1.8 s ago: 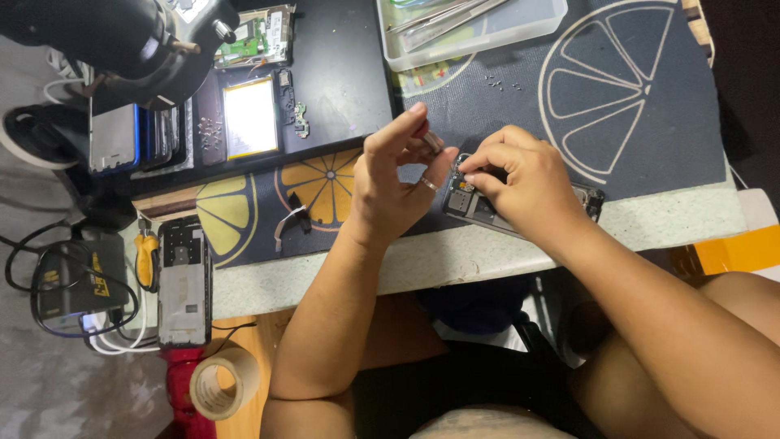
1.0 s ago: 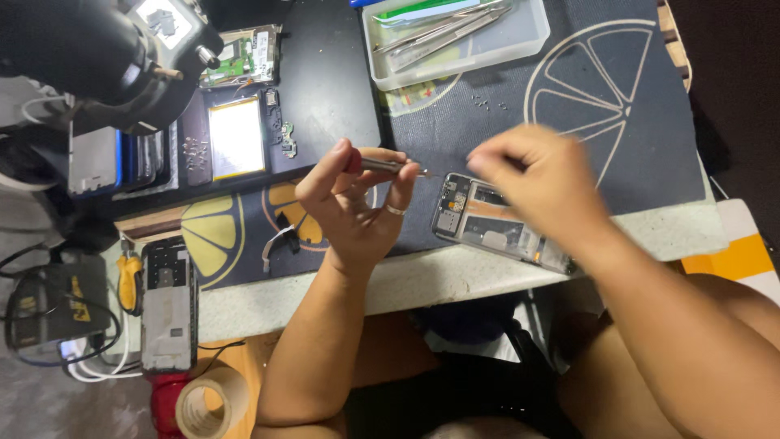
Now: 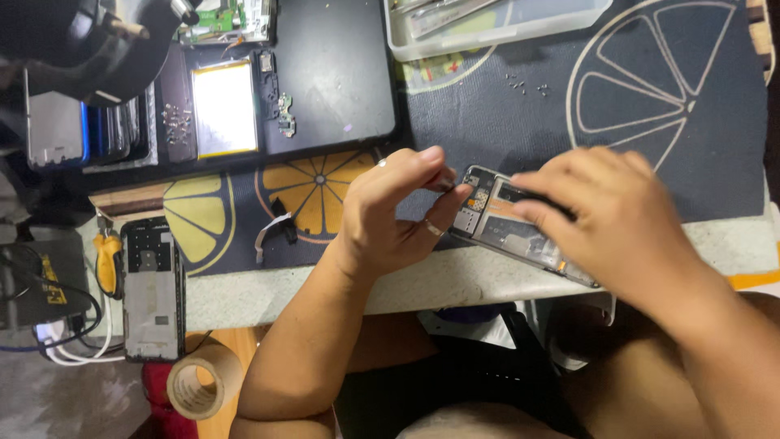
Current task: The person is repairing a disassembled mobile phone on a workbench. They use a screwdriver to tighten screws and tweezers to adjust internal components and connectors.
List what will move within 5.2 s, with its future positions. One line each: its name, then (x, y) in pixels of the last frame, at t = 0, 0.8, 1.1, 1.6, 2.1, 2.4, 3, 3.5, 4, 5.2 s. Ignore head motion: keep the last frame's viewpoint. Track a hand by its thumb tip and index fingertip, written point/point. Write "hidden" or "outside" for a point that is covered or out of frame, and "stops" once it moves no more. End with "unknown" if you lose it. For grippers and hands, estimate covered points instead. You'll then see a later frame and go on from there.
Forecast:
opened phone chassis with orange flex cable: (526, 232) (518, 233) (520, 231) (522, 234) (520, 233) (520, 248) (518, 243) (518, 246) (490, 243) (490, 219)
precision screwdriver with red cap: (441, 180) (444, 158) (451, 155) (408, 118) (414, 115) (465, 145) (347, 62) (339, 51) (359, 63) hidden
left hand: (466, 189)/(432, 148) (465, 192)/(440, 145) (467, 193)/(459, 139) (427, 168)/(385, 98) (425, 164)/(420, 100) (430, 181)/(468, 120) (330, 111)/(331, 100) (342, 118)/(342, 79) (357, 110)/(353, 74) outside
right hand: (520, 214)/(520, 184) (512, 236)/(496, 209) (523, 242)/(490, 214) (512, 236)/(504, 180) (512, 239)/(507, 188) (505, 244)/(516, 188) (504, 240)/(505, 188) (503, 243)/(500, 185) (448, 262)/(445, 206) (472, 257)/(450, 195)

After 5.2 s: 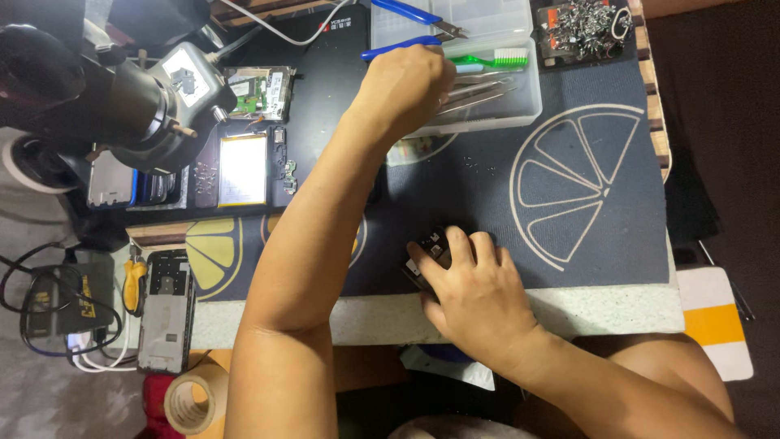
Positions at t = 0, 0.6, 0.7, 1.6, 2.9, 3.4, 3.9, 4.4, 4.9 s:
opened phone chassis with orange flex cable: (445, 268) (445, 265) (443, 271) (449, 308) (442, 304) (443, 300) (444, 297) stops
thin metal pry tool: hidden (393, 118) (375, 181) (345, 284) (394, 330) (403, 331) (349, 332) (370, 335) (374, 332)
left hand: (442, 88)/(437, 85) (382, 162)/(385, 112) (365, 211)/(383, 182) (369, 275)/(363, 271) (402, 319)/(400, 311) (411, 319)/(404, 320) (378, 307)/(371, 305) (385, 310)/(379, 309) (389, 304)/(380, 310)
right hand: (428, 299)/(411, 246) (422, 292)/(424, 236) (422, 298)/(426, 241) (429, 343)/(432, 278) (425, 345)/(427, 281) (430, 340)/(429, 279) (434, 339)/(430, 279) stops

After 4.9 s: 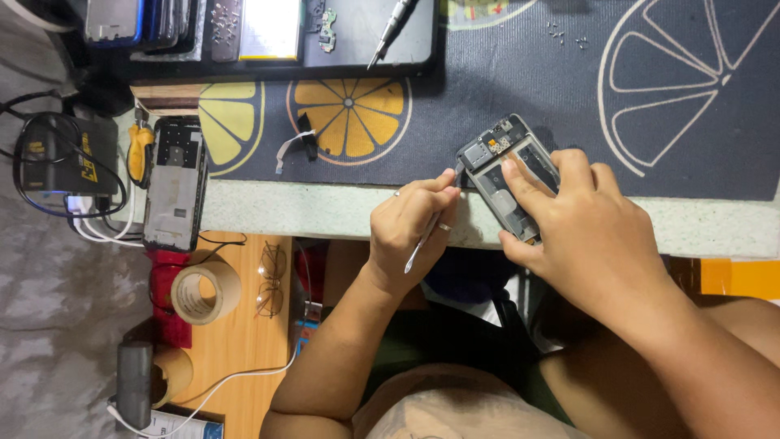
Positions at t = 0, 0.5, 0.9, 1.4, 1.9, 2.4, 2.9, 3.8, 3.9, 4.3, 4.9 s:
opened phone chassis with orange flex cable: (524, 191) (513, 200) (516, 206) (513, 208) (525, 204) (519, 210) (512, 211) stops
thin metal pry tool: (431, 224) (431, 213) (414, 209) (447, 202) (430, 186) (486, 208) (486, 207) (494, 216) (495, 215) (492, 218) (481, 228)
left hand: (455, 192)/(446, 196) (458, 187)/(447, 187) (451, 188)/(435, 182) (483, 170)/(477, 166) (472, 159)/(467, 153) (497, 198)/(506, 178) (498, 195)/(501, 181) (508, 199)/(506, 192) (507, 201)/(506, 194) (506, 205)/(504, 193) (493, 212)/(493, 203)
right hand: (506, 238)/(507, 167) (493, 247)/(488, 166) (483, 254)/(491, 170) (506, 196)/(529, 133) (515, 168)/(511, 125) (513, 178)/(512, 130) (515, 182)/(512, 135) stops

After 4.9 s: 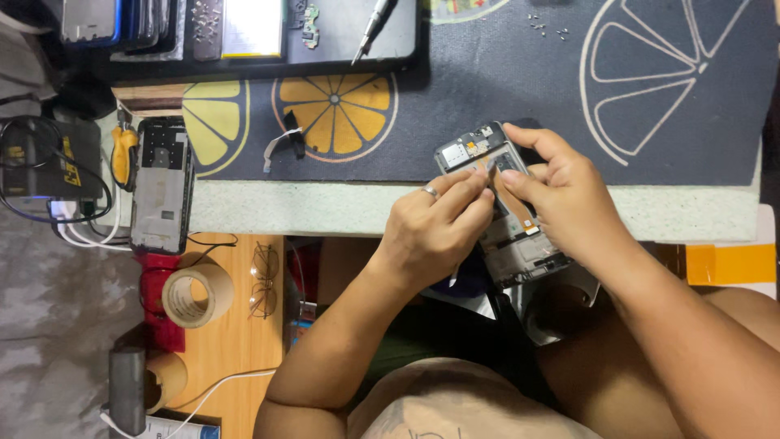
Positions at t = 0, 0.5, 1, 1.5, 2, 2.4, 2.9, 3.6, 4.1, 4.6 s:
opened phone chassis with orange flex cable: (503, 205) (499, 204) (495, 202) (496, 204) (497, 207) (495, 200) stops
thin metal pry tool: (473, 222) (446, 221) (446, 217) (447, 216) (448, 217) (447, 215) (446, 217) (453, 212) (463, 207) (467, 206)
left hand: (484, 205)/(484, 196) (454, 212)/(457, 194) (458, 203)/(454, 197) (461, 200)/(453, 199) (461, 199)/(451, 202) (460, 201)/(454, 197) (459, 197)/(451, 200) (464, 204)/(461, 192) (472, 193)/(472, 184) (480, 193)/(475, 187)
right hand: (507, 175)/(503, 133) (498, 177)/(507, 132) (499, 183)/(509, 135) (498, 188)/(508, 139) (499, 190)/(508, 140) (493, 180)/(503, 129) (495, 182)/(501, 129) (491, 180)/(497, 126) stops

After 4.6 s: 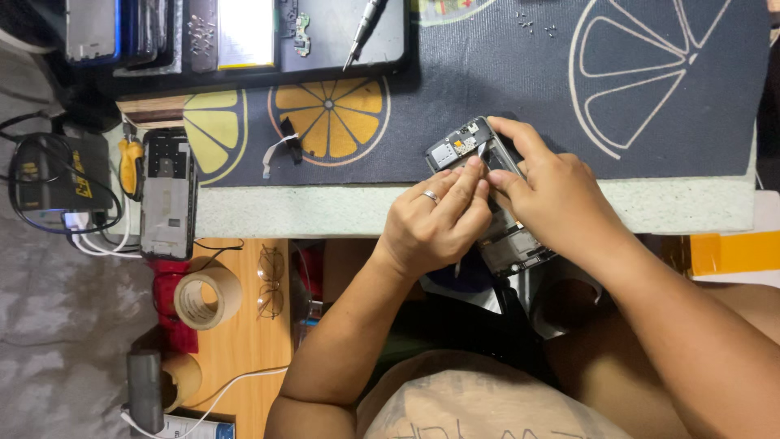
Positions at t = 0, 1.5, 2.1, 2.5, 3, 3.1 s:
opened phone chassis with orange flex cable: (495, 198) (499, 204) (498, 206) (496, 195) (534, 174) (533, 163)
thin metal pry tool: (470, 209) (433, 219) (436, 230) (402, 195) (419, 171) (448, 179)
left hand: (483, 195)/(478, 189) (445, 205)/(441, 193) (450, 217)/(443, 209) (406, 181)/(408, 159) (447, 147)/(437, 138) (466, 164)/(465, 147)
right hand: (493, 176)/(495, 121) (500, 184)/(504, 133) (504, 193)/(509, 140) (495, 182)/(487, 128) (530, 163)/(519, 126) (506, 193)/(519, 124)

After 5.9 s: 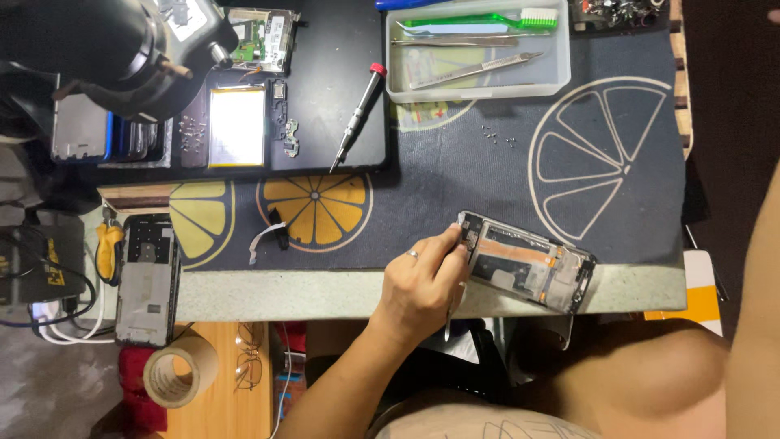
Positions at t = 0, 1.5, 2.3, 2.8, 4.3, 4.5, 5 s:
opened phone chassis with orange flex cable: (524, 262) (524, 262) (509, 253) stops
thin metal pry tool: (455, 280) (453, 275) (426, 274) (445, 290) (437, 278) (426, 276) (424, 277)
left hand: (460, 268)/(459, 246) (461, 264)/(459, 250) (451, 248)/(445, 245) (456, 261)/(453, 258) (448, 249)/(449, 245) (448, 245)/(446, 247) (447, 249)/(444, 248)

